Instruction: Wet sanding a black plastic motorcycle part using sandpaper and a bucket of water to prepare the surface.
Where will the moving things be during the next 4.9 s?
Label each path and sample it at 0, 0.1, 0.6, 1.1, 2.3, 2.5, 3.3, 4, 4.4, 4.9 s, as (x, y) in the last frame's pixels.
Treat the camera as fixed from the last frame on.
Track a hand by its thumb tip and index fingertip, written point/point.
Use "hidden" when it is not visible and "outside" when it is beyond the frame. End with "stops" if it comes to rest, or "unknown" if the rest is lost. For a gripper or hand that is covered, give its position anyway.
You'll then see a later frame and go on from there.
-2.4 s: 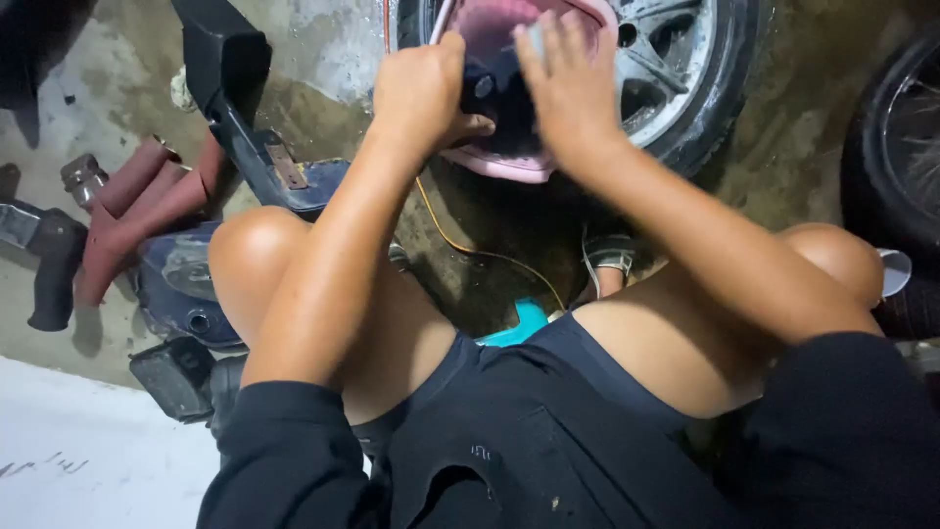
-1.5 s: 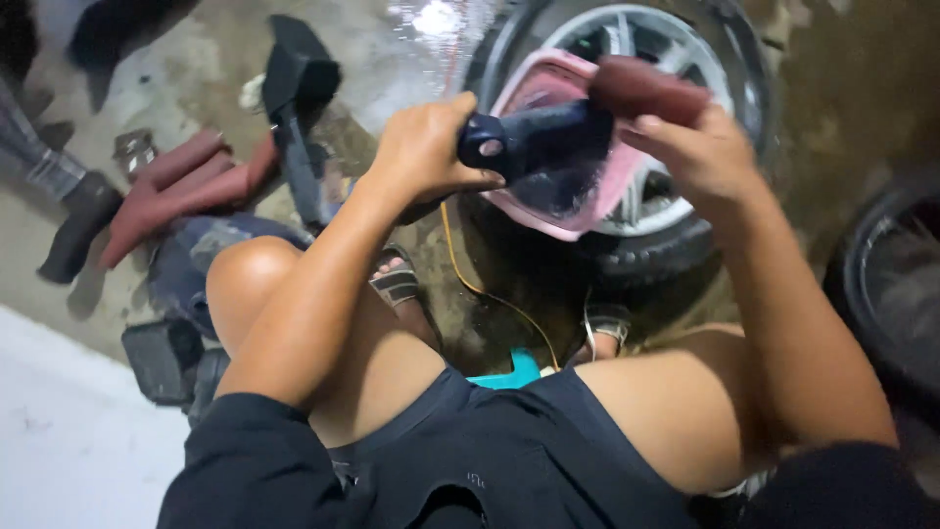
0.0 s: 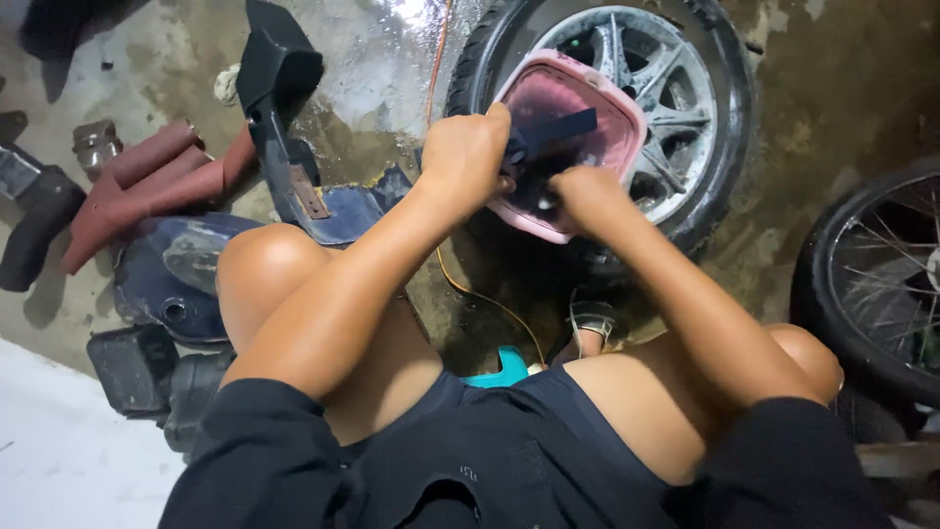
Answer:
long black plastic motorcycle part: (517, 147) (518, 145) (531, 151) (524, 150) (539, 145) stops
reddish-brown sandpaper piece: hidden (545, 191) (569, 146) (549, 138) (559, 144) (572, 138) (545, 137) (565, 125) (583, 122) (572, 130)
left hand: (506, 186)/(490, 134) (507, 183)/(492, 131) (518, 188)/(506, 137) (510, 191)/(500, 140) (517, 144)/(517, 140) (516, 139)/(519, 139) (520, 129)/(521, 136) (514, 185)/(516, 133) (501, 174)/(513, 136) (510, 138)/(516, 140)
right hand: (562, 217)/(556, 200) (556, 207)/(546, 194) (588, 145)/(576, 134) (572, 156)/(560, 140) (573, 167)/(565, 124) (586, 171)/(581, 120) (565, 162)/(553, 128) (573, 179)/(574, 112) (586, 165)/(585, 110) (584, 167)/(585, 117)

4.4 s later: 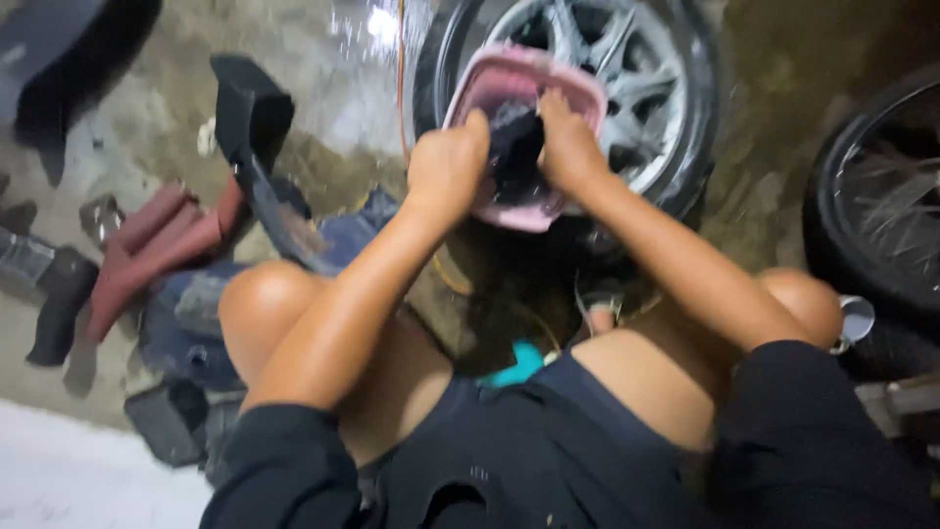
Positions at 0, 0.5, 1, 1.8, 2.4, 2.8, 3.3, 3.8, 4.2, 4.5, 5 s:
long black plastic motorcycle part: (502, 143) (494, 140) (497, 136) (479, 141) (445, 138) (456, 149) (447, 154) (495, 148) (463, 148) (453, 146) (471, 123)
reddish-brown sandpaper piece: (542, 106) (532, 116) (530, 111) (584, 99) (608, 83) (530, 109) (547, 106) (521, 114) (526, 94) (528, 92) (533, 109)
left hand: (468, 173)/(471, 134) (465, 137)/(471, 138) (487, 190)/(466, 126) (482, 181)/(448, 126) (447, 184)/(410, 127) (458, 191)/(424, 132) (448, 197)/(413, 142) (476, 174)/(470, 129) (446, 213)/(417, 128) (431, 189)/(392, 150) (483, 152)/(424, 64)
right hand: (554, 147)/(541, 93) (551, 149)/(541, 100) (554, 146)/(541, 95) (597, 105)/(581, 68) (620, 82)/(603, 50) (554, 139)/(517, 112) (563, 128)/(532, 97) (544, 149)/(520, 111) (550, 128)/(525, 96) (552, 131)/(527, 94) (551, 147)/(528, 106)

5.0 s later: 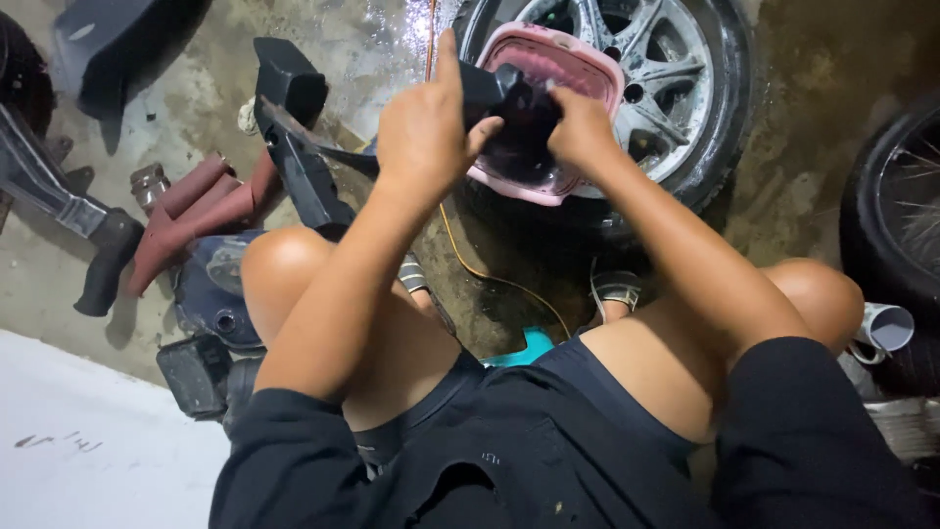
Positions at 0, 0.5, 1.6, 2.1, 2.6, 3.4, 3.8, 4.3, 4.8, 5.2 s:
long black plastic motorcycle part: (485, 91) (471, 111) (470, 113) (471, 113) (470, 108) (469, 108) (469, 114) (470, 114) (469, 118) (429, 90)
reddish-brown sandpaper piece: (552, 88) (540, 95) (551, 105) (546, 103) (547, 106) (549, 107) (535, 107) (541, 109) (536, 108) (612, 44)
left hand: (496, 121)/(442, 31) (466, 144)/(448, 88) (469, 148)/(454, 95) (470, 152)/(457, 95) (466, 146)/(453, 92) (467, 147)/(454, 91) (467, 150)/(458, 94) (465, 148)/(456, 93) (468, 146)/(457, 88) (398, 113)/(356, 22)
right hand: (568, 127)/(548, 86) (552, 144)/(537, 91) (551, 159)/(552, 108) (547, 160)/(548, 120) (547, 160)/(552, 114) (545, 164)/(552, 128) (545, 163)/(545, 123) (546, 155)/(541, 122) (553, 154)/(538, 129) (614, 63)/(602, 29)

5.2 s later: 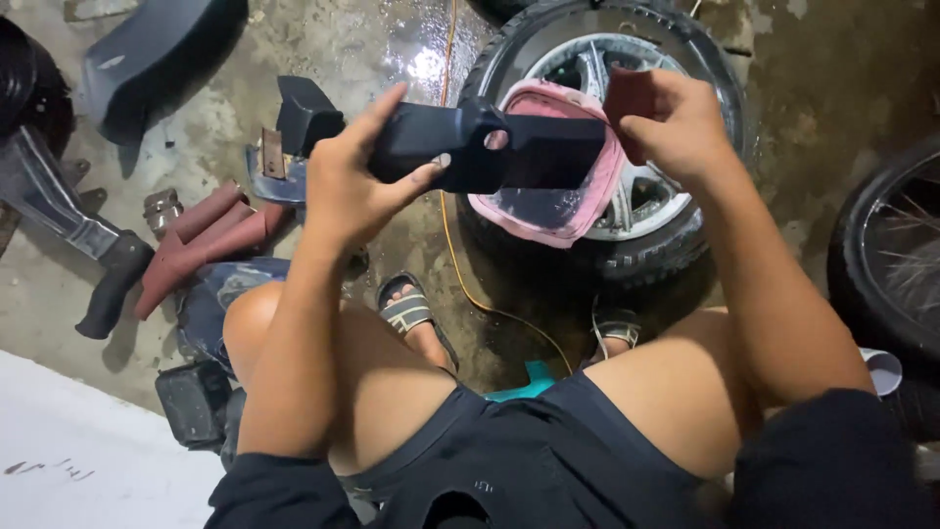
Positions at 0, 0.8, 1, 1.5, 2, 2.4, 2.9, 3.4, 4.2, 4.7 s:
long black plastic motorcycle part: (464, 147) (456, 147) (468, 153) (508, 158) (506, 159) (500, 164) (503, 159) stops
reddish-brown sandpaper piece: (627, 109) (602, 122) (570, 154) (558, 164) hidden hidden hidden hidden hidden hidden
left hand: (434, 166)/(404, 86) (421, 169)/(389, 90) (451, 184)/(436, 106) (489, 187)/(488, 118) (478, 177)/(483, 118) (487, 199)/(478, 127) (487, 188)/(480, 119) (486, 188)/(479, 120) (489, 192)/(480, 116) (491, 188)/(483, 113)
right hand: (629, 126)/(618, 95) (608, 147)/(588, 122) (572, 176)/(555, 159) (562, 188)/(552, 171) (565, 198)/(555, 177) (561, 188)/(553, 175) (558, 191)/(554, 168) (562, 194)/(557, 174) (564, 189)/(552, 172) (569, 192)/(560, 173)

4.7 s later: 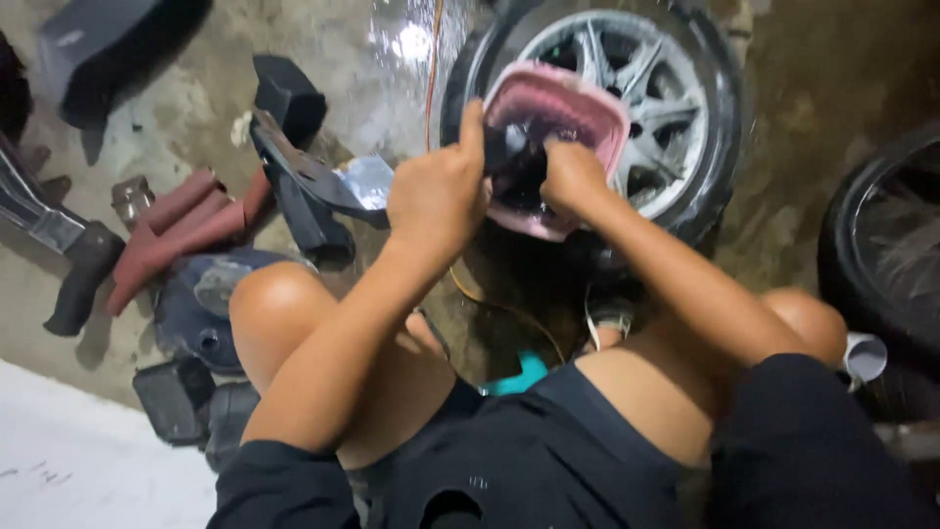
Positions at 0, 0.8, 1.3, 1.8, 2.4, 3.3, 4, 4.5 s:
long black plastic motorcycle part: (496, 148) (496, 146) (496, 149) (498, 149) (491, 148) (481, 144) (412, 138) (429, 133)
left hand: (481, 182)/(473, 102) (480, 177)/(470, 97) (478, 180)/(471, 99) (479, 176)/(475, 101) (482, 187)/(464, 106) (475, 184)/(451, 99) (361, 169)/(304, 88) (383, 167)/(325, 86)
right hand: (561, 183)/(552, 163) (556, 185)/(551, 161) (556, 187)/(551, 176) (558, 184)/(547, 174) (546, 189)/(551, 174) (557, 170)/(547, 155) (593, 140)/(592, 119) (587, 143)/(581, 128)

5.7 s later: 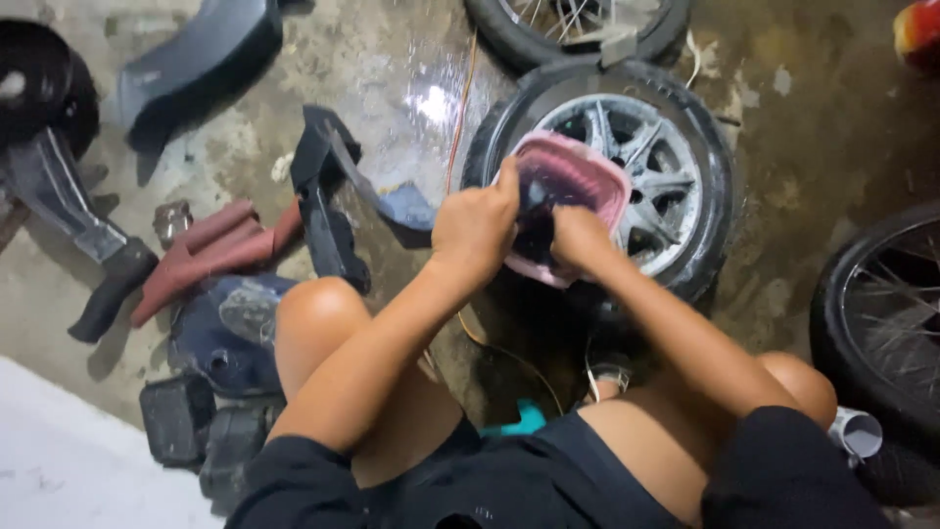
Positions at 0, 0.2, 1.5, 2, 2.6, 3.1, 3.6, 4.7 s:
long black plastic motorcycle part: (526, 200) (523, 203) (523, 200) (521, 192) (512, 193) (512, 189) (504, 189) (502, 194)
left hand: (499, 205)/(504, 159) (494, 207)/(504, 161) (495, 210)/(503, 160) (499, 216)/(505, 158) (504, 220)/(496, 157) (508, 220)/(495, 159) (504, 217)/(481, 159) (502, 219)/(481, 162)
right hand: (557, 236)/(557, 223) (559, 240)/(558, 226) (554, 227)/(553, 212) (556, 237)/(559, 227) (550, 244)/(549, 225) (545, 238)/(551, 212) (552, 236)/(546, 196) (551, 231)/(529, 171)

